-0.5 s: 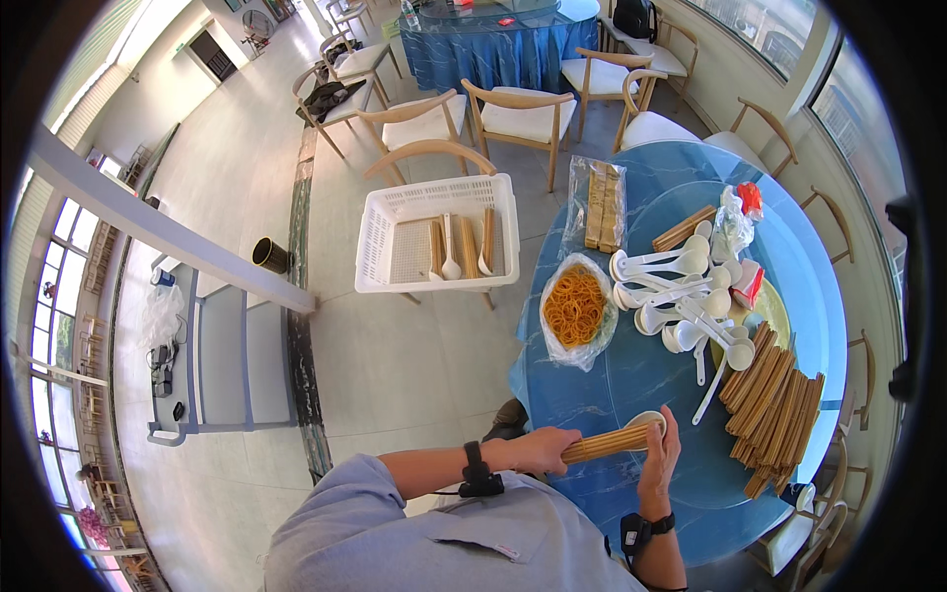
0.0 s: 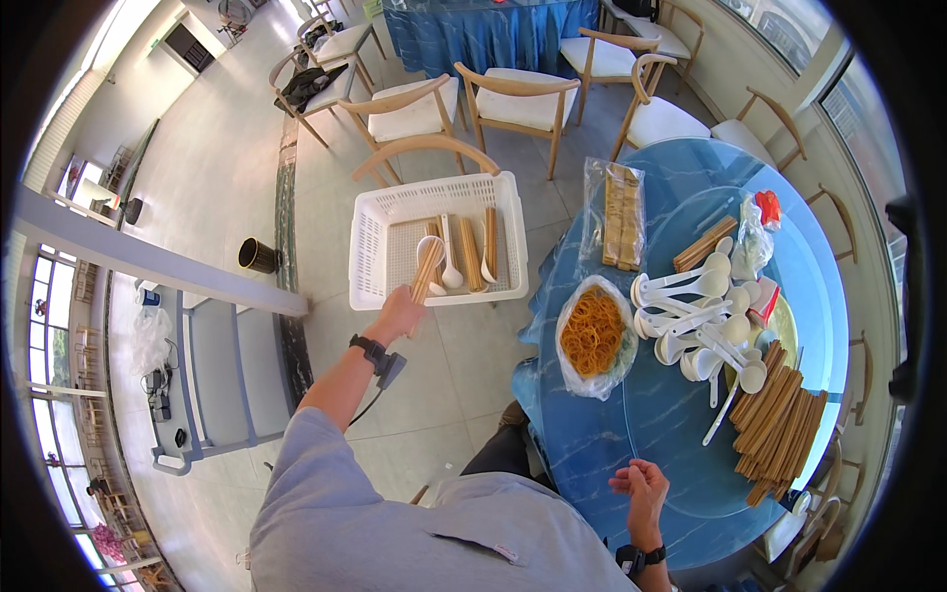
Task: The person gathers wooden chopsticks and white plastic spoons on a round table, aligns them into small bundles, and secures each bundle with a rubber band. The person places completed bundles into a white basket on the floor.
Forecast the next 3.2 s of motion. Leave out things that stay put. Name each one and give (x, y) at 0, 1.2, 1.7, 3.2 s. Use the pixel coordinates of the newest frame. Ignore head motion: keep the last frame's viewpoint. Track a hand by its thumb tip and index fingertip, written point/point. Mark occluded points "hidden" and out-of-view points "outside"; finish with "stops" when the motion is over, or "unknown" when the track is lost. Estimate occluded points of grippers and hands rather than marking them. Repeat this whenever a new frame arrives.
bundle of wooden chopsticks with white spoon: (425, 274) (422, 252) (544, 333) hidden
left hand: (423, 313)/(413, 304) (422, 250)/(419, 230) (692, 408)/(691, 392) (677, 537)/(694, 499)
right hand: (637, 466)/(630, 463) (623, 485)/(619, 480) (667, 530)/(665, 524) (717, 508)/(719, 487)

